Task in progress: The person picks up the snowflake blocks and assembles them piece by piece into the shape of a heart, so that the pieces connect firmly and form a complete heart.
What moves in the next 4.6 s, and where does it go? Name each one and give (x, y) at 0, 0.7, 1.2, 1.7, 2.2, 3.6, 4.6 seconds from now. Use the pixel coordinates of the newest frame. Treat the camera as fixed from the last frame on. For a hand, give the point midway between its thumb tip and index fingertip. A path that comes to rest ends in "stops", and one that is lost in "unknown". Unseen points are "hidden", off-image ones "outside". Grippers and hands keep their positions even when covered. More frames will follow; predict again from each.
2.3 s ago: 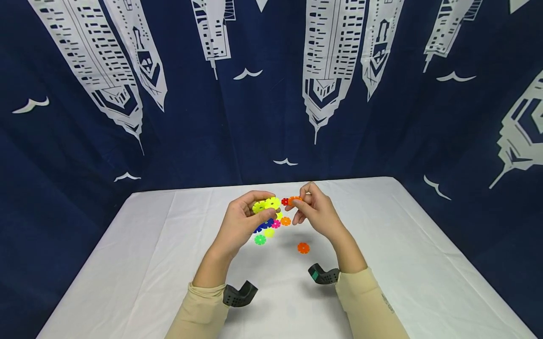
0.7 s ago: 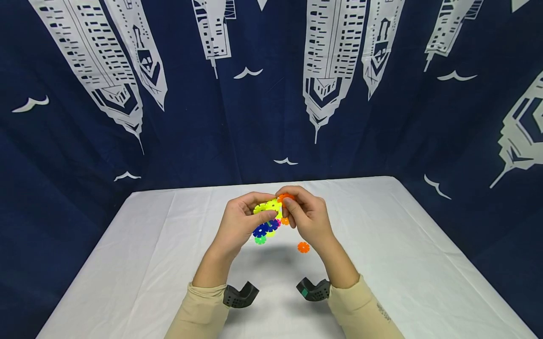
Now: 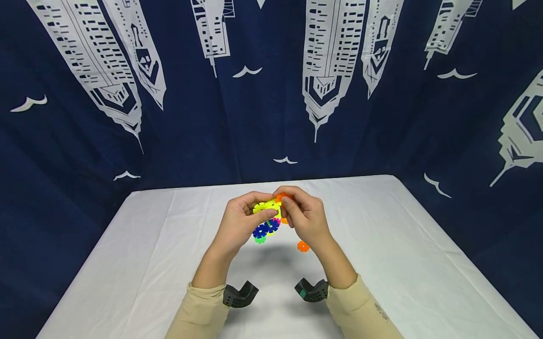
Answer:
multicolored snowflake block chain: (266, 218) (262, 219) (256, 216) (252, 215) (252, 217) (256, 219) (261, 227)
orange snowflake block: (283, 200) (278, 201) (263, 191) (260, 191) (261, 192) (266, 197) (273, 205)
green snowflake block: (260, 239) (260, 239) (260, 239) (260, 239) (259, 239) (273, 211) (285, 198)
left hand: (282, 205) (282, 206) (269, 193) (265, 188) (267, 190) (275, 199) (282, 205)
right hand: (284, 198) (284, 195) (282, 196) (270, 239) (270, 243) (281, 212) (290, 195)

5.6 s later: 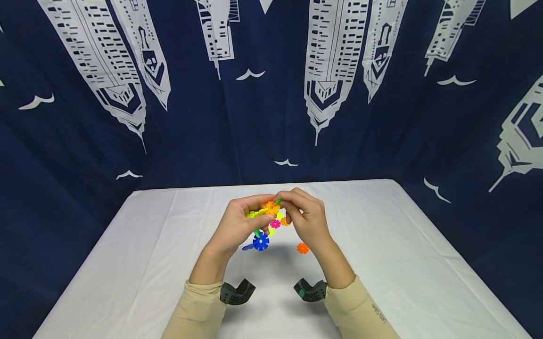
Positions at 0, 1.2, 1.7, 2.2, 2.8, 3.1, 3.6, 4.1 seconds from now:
right hand: (283, 201) (291, 201) (289, 202) (298, 198) (291, 203) (289, 204) (287, 203) (291, 198)

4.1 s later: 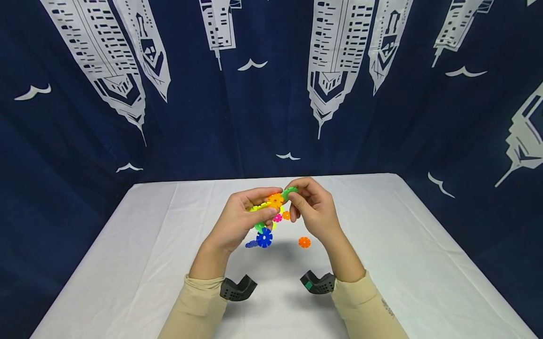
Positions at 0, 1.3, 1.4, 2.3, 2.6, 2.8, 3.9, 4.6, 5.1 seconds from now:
orange snowflake block: (275, 201) (274, 202) (274, 202) (274, 203) (273, 202) (272, 203) (259, 200) (256, 197) (255, 196)
green snowflake block: (288, 193) (285, 193) (286, 193) (284, 194) (284, 195) (282, 197) (269, 193) (266, 190) (266, 189)
orange snowflake block: (287, 216) (287, 216) (287, 216) (287, 216) (287, 216) (287, 216) (287, 216) (287, 221) (290, 226)
left hand: (285, 201) (283, 203) (283, 203) (283, 203) (283, 204) (283, 204) (277, 196) (274, 192) (274, 192)
right hand: (294, 193) (290, 195) (289, 195) (289, 197) (290, 197) (288, 198) (289, 206) (292, 223) (292, 228)

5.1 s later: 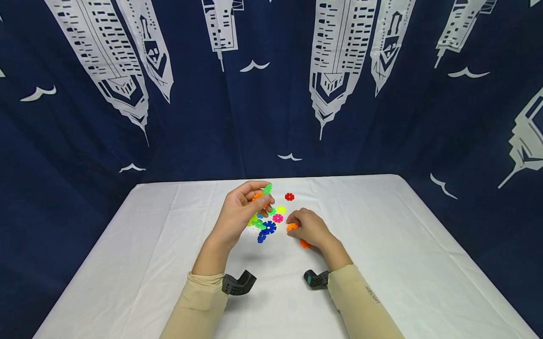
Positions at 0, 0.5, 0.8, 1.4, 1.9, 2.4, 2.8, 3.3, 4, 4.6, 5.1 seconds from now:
multicolored snowflake block chain: (257, 221) (259, 224) (260, 226) (263, 227) (264, 228) (263, 230) (264, 231) (261, 231) (260, 232) (264, 231) (264, 223)
orange snowflake block: (257, 197) (260, 200) (261, 202) (263, 203) (266, 206) (267, 207) (270, 209) (268, 209) (266, 210) (268, 208) (262, 201)
green snowflake block: (267, 189) (272, 194) (273, 196) (275, 197) (279, 201) (280, 203) (283, 205) (281, 206) (280, 206) (281, 205) (272, 197)
orange snowflake block: (292, 227) (297, 211) (299, 195) (301, 188) (293, 196) (292, 199) (294, 200) (293, 202) (286, 203) (290, 197) (279, 188)
left hand: (276, 193) (281, 197) (283, 198) (285, 199) (289, 204) (290, 207) (292, 209) (291, 209) (290, 211) (290, 205) (283, 196)
right hand: (294, 229) (298, 216) (300, 198) (303, 188) (297, 192) (296, 195) (298, 195) (297, 196) (290, 198) (300, 186) (298, 191)

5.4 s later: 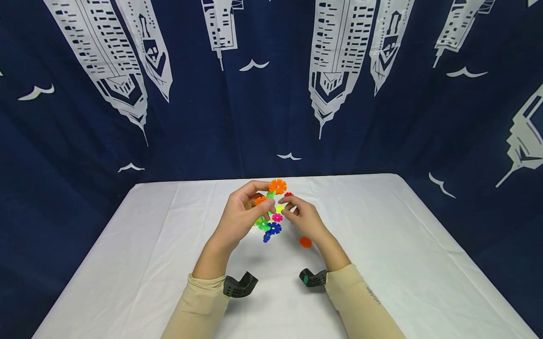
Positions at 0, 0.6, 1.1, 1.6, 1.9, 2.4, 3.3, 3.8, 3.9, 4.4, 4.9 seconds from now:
multicolored snowflake block chain: (262, 221) (260, 221) (257, 225) (255, 232) (254, 233) (253, 234) (252, 238) (249, 240) (248, 240) (250, 241) (253, 236)
orange snowflake block: (260, 201) (268, 208) (262, 214) (255, 205) (255, 205) (255, 206) (259, 209) (260, 227) stops
green snowflake block: (271, 195) (268, 195) (265, 198) (262, 200) (262, 200) (264, 201) (268, 205) (266, 206) (266, 206) (268, 207) hidden
orange snowflake block: (277, 186) (274, 186) (271, 188) (271, 193) (271, 192) (273, 194) (279, 201) (276, 202) (276, 202) (279, 203) (270, 198)
yellow snowflake block: hidden hidden (274, 230) (276, 231) (275, 221) (288, 192) (290, 190) (287, 192) (287, 193) (286, 194) (276, 189)
left hand: (279, 195) (276, 188) (278, 188) (283, 193) (281, 195) (283, 195) (288, 202) (287, 204) (287, 205) (288, 206) (281, 199)
right hand: (287, 207) (282, 225) (279, 231) (282, 231) (279, 220) (293, 192) (295, 189) (291, 190) (292, 191) (290, 192) (287, 189)

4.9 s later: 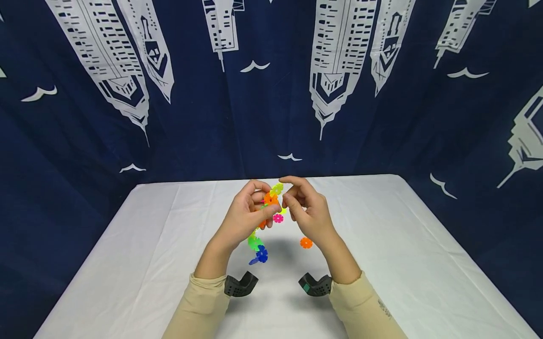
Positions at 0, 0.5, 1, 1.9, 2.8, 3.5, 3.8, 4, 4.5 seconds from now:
orange snowflake block: (271, 199) (257, 197) (262, 199) (259, 197) (261, 200) (266, 204) stops
yellow snowflake block: (277, 189) (263, 185) (263, 184) (269, 188) (272, 193) (278, 198) stops
pink snowflake block: (278, 218) (278, 218) (278, 218) (279, 225) (283, 197) (292, 189) (287, 191) stops
left hand: (281, 200) (271, 193) (275, 187) (280, 191) (281, 194) (286, 201) stops
right hand: (288, 189) (286, 191) (284, 214) (284, 225) (284, 198) (290, 184) (288, 188) stops

